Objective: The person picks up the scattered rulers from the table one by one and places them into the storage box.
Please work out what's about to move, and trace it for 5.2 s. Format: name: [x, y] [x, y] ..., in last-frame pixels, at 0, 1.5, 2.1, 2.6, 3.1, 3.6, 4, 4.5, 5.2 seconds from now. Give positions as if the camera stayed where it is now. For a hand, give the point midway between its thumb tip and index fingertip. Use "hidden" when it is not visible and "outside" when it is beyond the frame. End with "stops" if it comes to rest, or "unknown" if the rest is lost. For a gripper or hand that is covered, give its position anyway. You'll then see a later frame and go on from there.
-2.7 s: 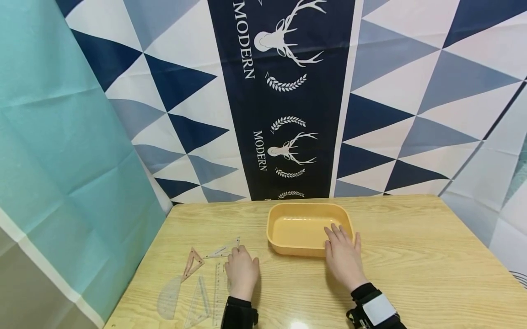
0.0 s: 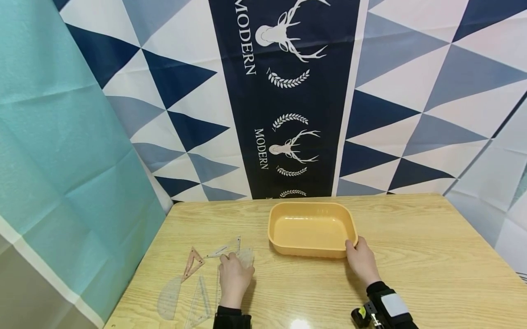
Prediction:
clear protractor with dark markings: [243, 259] [283, 238] [289, 242] [294, 240] [299, 237] stops
left hand: [252, 263] [291, 241] [299, 242] [300, 244] [298, 243] [261, 236] [245, 242] [243, 246] [246, 251]

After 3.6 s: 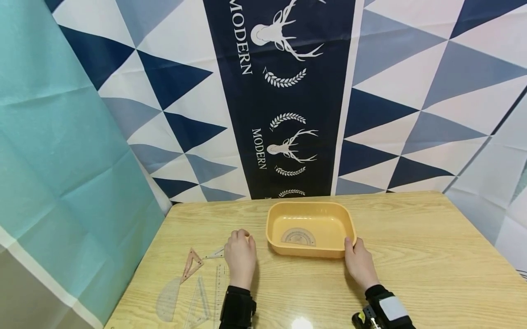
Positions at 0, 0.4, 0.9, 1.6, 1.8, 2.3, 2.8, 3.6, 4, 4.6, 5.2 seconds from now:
clear set square with black markings: [221, 252] [221, 252] [231, 248] [233, 249] [234, 250] [236, 249] [236, 249] [237, 249] [237, 249] [236, 248] [236, 238]
left hand: [259, 236] [244, 242] [242, 247] [245, 251] [246, 251] [247, 253] [248, 255] [248, 247] [247, 247] [248, 249] [247, 238]

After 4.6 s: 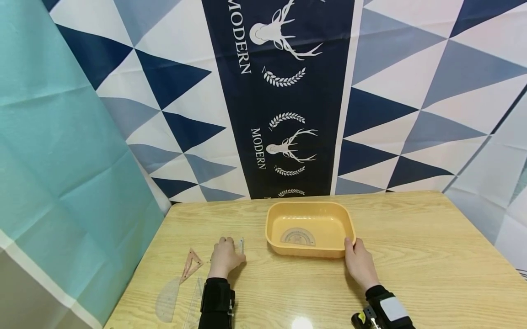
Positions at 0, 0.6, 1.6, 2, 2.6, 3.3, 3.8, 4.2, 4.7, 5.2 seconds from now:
clear set square with black markings: [236, 248] [235, 238] [259, 226] [274, 231] [293, 239] [301, 242] [309, 240] stops
left hand: [248, 249] [246, 238] [273, 227] [286, 232] [303, 241] [310, 243] [307, 240] [295, 236] [261, 235] [238, 251]

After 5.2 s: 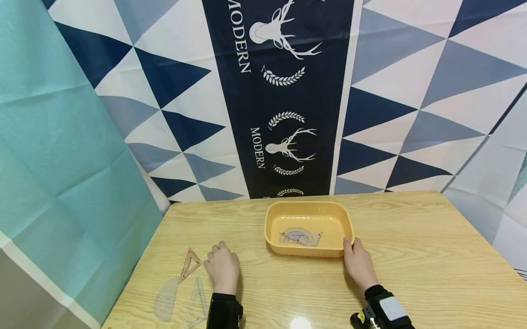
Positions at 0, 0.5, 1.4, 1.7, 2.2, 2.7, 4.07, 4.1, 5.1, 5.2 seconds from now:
clear straight ruler: hidden hidden hidden hidden hidden hidden [227, 277] [227, 277] [230, 262] [231, 259]
left hand: [237, 250] [234, 260] [229, 267] [228, 267] [230, 267] [227, 266] [236, 275] [236, 274] [241, 259] [242, 255]

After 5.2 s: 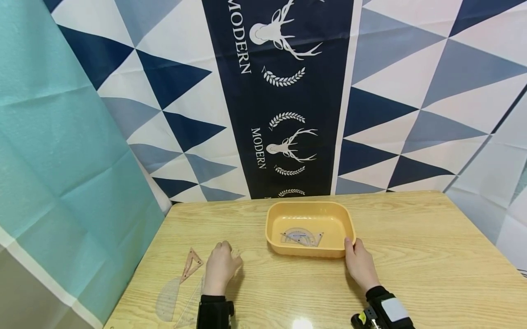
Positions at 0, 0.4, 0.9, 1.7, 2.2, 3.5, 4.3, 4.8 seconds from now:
clear straight ruler: [231, 259] [236, 256] [243, 247] [267, 240] [280, 240] [298, 241] [306, 243] [307, 243]
left hand: [243, 255] [253, 252] [265, 243] [299, 239] [308, 246] [329, 246] [323, 246] [296, 239]

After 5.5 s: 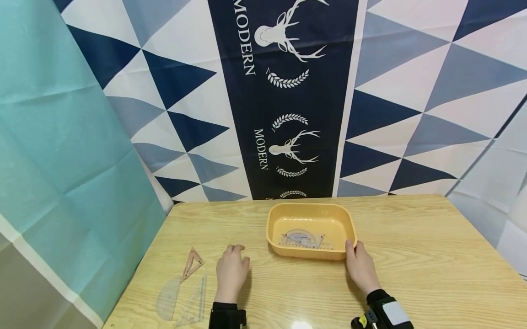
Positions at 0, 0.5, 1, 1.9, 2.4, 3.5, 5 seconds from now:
clear bluish set square: [194, 304] [194, 304] [194, 304] [193, 302] [196, 299] [200, 293] [229, 266]
left hand: [255, 253] [240, 262] [228, 271] [213, 284] [217, 283] [218, 279] [246, 256]

